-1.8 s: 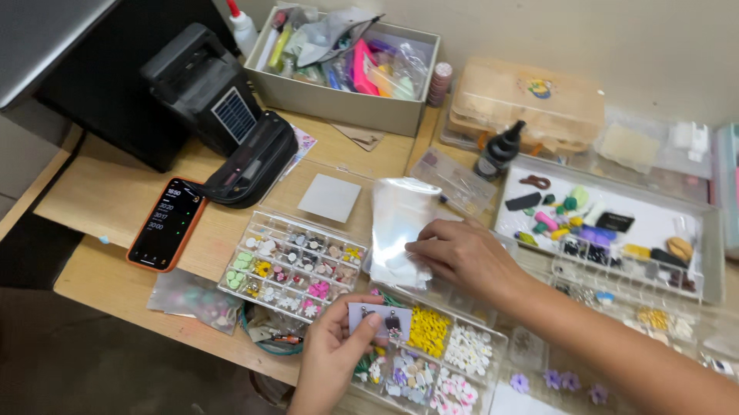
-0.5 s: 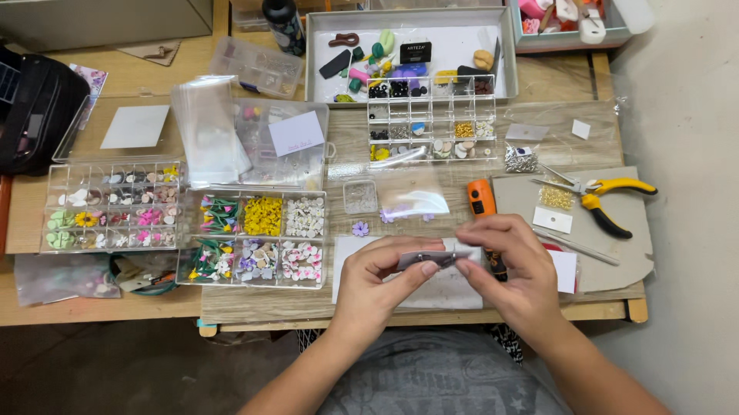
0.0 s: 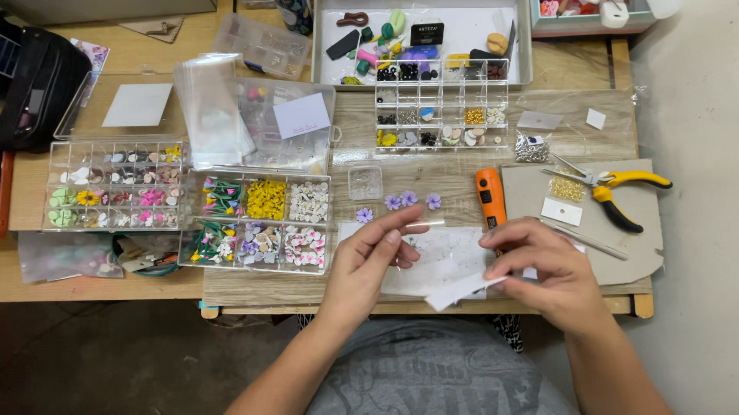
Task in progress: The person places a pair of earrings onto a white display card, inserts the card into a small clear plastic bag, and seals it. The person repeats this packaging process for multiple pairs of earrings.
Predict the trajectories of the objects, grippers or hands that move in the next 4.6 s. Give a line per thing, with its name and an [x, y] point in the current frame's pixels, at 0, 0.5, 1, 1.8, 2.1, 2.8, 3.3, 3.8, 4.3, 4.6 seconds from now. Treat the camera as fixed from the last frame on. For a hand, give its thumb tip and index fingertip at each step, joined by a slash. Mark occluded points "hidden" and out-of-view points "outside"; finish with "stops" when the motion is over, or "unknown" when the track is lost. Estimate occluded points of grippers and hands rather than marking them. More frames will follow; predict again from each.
white display card with dark floral earrings: [464, 290] [436, 312] [456, 288] [518, 225] [481, 250] [493, 248] [479, 249] [470, 267] [454, 275] [459, 260]
small clear plastic bag: [436, 248] [433, 264] [444, 273] [419, 286] [428, 293] [436, 277] [436, 275] [437, 280] [433, 284] [433, 268]
left hand: [394, 234]/[416, 210] [420, 257]/[432, 243] [431, 270]/[435, 271] [431, 277]/[425, 281] [439, 294]/[427, 296] [433, 282]/[419, 288] [438, 282]/[425, 285] [435, 282]/[425, 281] [440, 287]/[416, 288] [441, 269]/[432, 234]
right hand: [491, 283]/[494, 275] [470, 310]/[456, 307] [480, 286]/[482, 279] [542, 236]/[553, 217] [502, 252]/[504, 235] [514, 248]/[511, 236] [504, 249]/[503, 240] [495, 266]/[490, 258] [477, 270]/[468, 267] [483, 259]/[477, 252]

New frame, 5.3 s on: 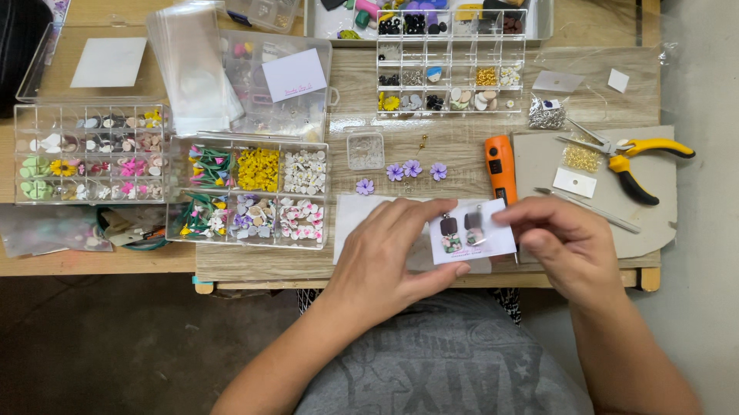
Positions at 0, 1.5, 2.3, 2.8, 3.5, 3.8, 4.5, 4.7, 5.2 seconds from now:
white display card with dark floral earrings: [471, 232] [468, 224] [459, 231] [453, 234] [452, 235] [449, 252] [448, 259] [442, 265] [437, 273]
small clear plastic bag: [453, 239] [452, 238] [447, 243] [450, 241] [448, 242] [447, 254] [448, 259] [444, 264] [454, 255]
left hand: [463, 267]/[450, 202] [452, 243]/[451, 236] [446, 237]/[448, 231] [437, 234]/[447, 231] [460, 241]/[464, 232] [452, 236]/[457, 230] [452, 244]/[470, 263] [448, 235]/[478, 267] [449, 223]/[492, 268]
right hand: [529, 236]/[503, 218] [472, 221]/[492, 221] [481, 210]/[467, 202] [481, 242]/[480, 209] [471, 230]/[474, 219] [476, 233]/[462, 233] [476, 250]/[480, 238] [486, 243]/[476, 228] [496, 236]/[502, 235]

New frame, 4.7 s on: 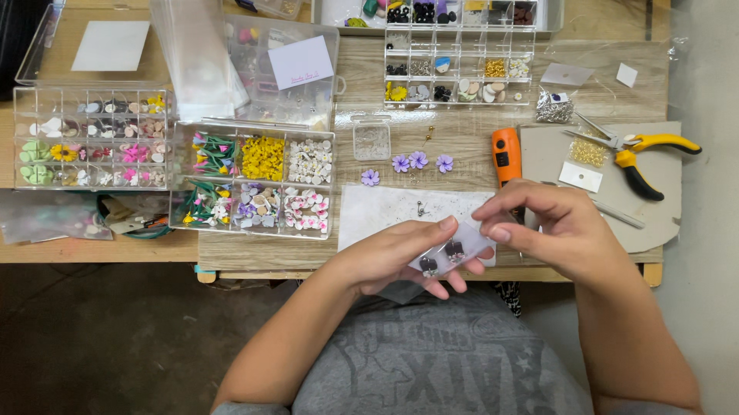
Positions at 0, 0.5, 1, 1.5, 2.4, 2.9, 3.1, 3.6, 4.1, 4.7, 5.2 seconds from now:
white display card with dark floral earrings: [446, 252] [440, 261] [439, 267] [434, 264] [434, 192] [428, 205] [416, 199] [332, 229] [278, 244] [282, 233] [297, 231]
small clear plastic bag: [448, 251] [457, 243] [459, 246] [460, 244] [474, 195] [464, 208] [454, 198] [372, 227] [313, 237] [313, 228] [327, 226]
left hand: [453, 222]/[482, 255] [454, 210]/[495, 257] [466, 213]/[496, 241] [467, 211]/[503, 237] [401, 176]/[433, 162] [401, 188]/[428, 171] [383, 185]/[409, 163] [297, 220]/[330, 200] [232, 244]/[276, 212] [221, 235]/[272, 201] [243, 229]/[289, 199]
right hand: [490, 231]/[481, 216] [501, 224]/[507, 223] [489, 246]/[503, 236] [497, 235]/[513, 230] [567, 229]/[521, 198] [511, 228]/[491, 211] [518, 214]/[501, 201] [443, 270]/[399, 234] [373, 270]/[335, 245] [371, 262]/[333, 228] [383, 255]/[350, 229]

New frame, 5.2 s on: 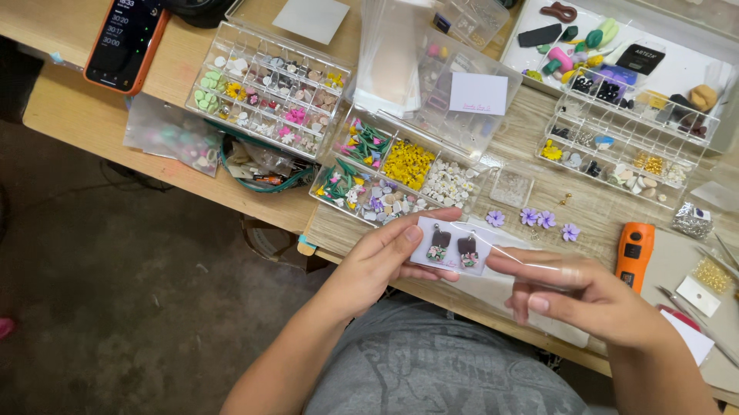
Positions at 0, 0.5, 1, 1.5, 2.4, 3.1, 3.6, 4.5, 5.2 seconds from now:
white display card with dark floral earrings: [451, 247] [462, 252] [496, 263] [535, 274] [566, 296] [580, 308] [558, 310] [551, 339] [463, 329]
small clear plastic bag: [486, 255] [502, 262] [538, 272] [579, 287] [606, 313] [592, 285] [563, 288] [561, 320] [473, 305]
left hand: [420, 229]/[453, 215] [441, 248]/[462, 219] [481, 270]/[497, 233] [527, 281]/[538, 249] [557, 306]/[567, 272] [587, 288]/[585, 249] [569, 268]/[576, 241] [565, 298]/[586, 268] [478, 283]/[496, 250]
right hand: [531, 302]/[494, 263] [549, 297]/[513, 273] [582, 305]/[559, 285] [617, 324]/[592, 303] [640, 332]/[663, 300] [609, 293]/[606, 283] [590, 286]/[588, 278] [605, 265]/[605, 270] [512, 242]/[508, 245]

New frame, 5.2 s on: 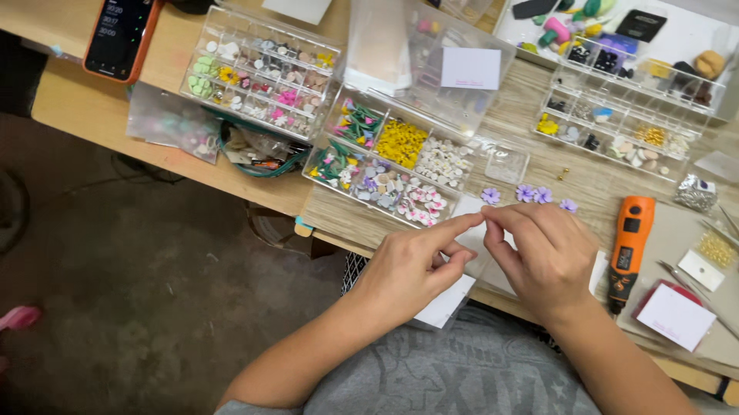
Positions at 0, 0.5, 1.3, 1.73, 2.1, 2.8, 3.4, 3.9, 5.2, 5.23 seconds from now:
white display card with dark floral earrings: [445, 300] [434, 287] [610, 325] [665, 333] [682, 347] [673, 348] [688, 349] [689, 340] [646, 264] [644, 263]
small clear plastic bag: [455, 277] [448, 264] [628, 316] [679, 323] [697, 336] [684, 337] [698, 341] [695, 334] [649, 267] [648, 266]
left hand: [461, 255]/[479, 222] [454, 246]/[475, 211] [650, 296]/[675, 283] [705, 298]/[712, 281] [725, 313]/[722, 296] [710, 314]/[707, 300] [719, 311]/[718, 298] [712, 321]/[712, 297] [659, 263]/[669, 230] [656, 263]/[665, 228]
right hand: [494, 213]/[490, 216] [513, 186]/[510, 191] outside outside outside outside outside [736, 332]/[725, 323] [692, 332]/[696, 298] [684, 328]/[690, 296]

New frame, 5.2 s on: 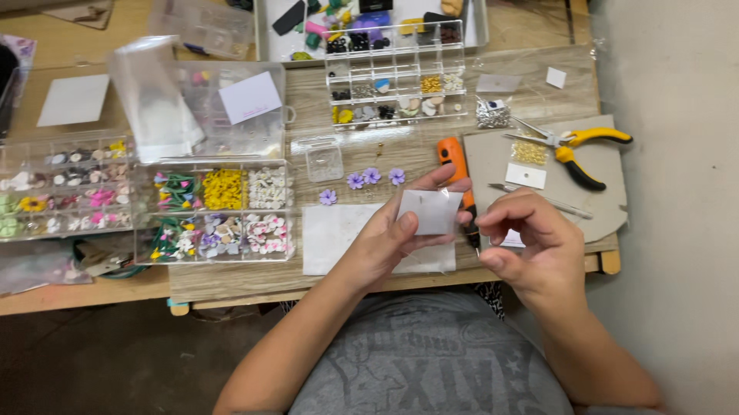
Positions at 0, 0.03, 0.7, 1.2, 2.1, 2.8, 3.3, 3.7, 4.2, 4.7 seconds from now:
white display card with dark floral earrings: [427, 212] [426, 212] [294, 252] [198, 273] [190, 272] [196, 270] [202, 266] [205, 265] stops
small clear plastic bag: [431, 213] [430, 213] [300, 250] [201, 271] [193, 271] [198, 269] [205, 266] [208, 264] stops
left hand: [414, 212]/[448, 170] [412, 214]/[444, 170] [277, 270]/[311, 197] [173, 291]/[208, 216] [129, 286]/[204, 223] [142, 276]/[209, 220] [150, 272]/[215, 219] [155, 268]/[217, 219] [162, 266]/[216, 217] [171, 265]/[221, 220]
right hand: [477, 254]/[484, 220] [471, 253]/[479, 220] [325, 267]/[333, 249] [235, 268]/[242, 260] [219, 263]/[227, 259] [223, 266]/[229, 262] [230, 263]/[235, 261] [234, 262]/[239, 258] [237, 259]/[242, 255] [240, 259]/[245, 255]

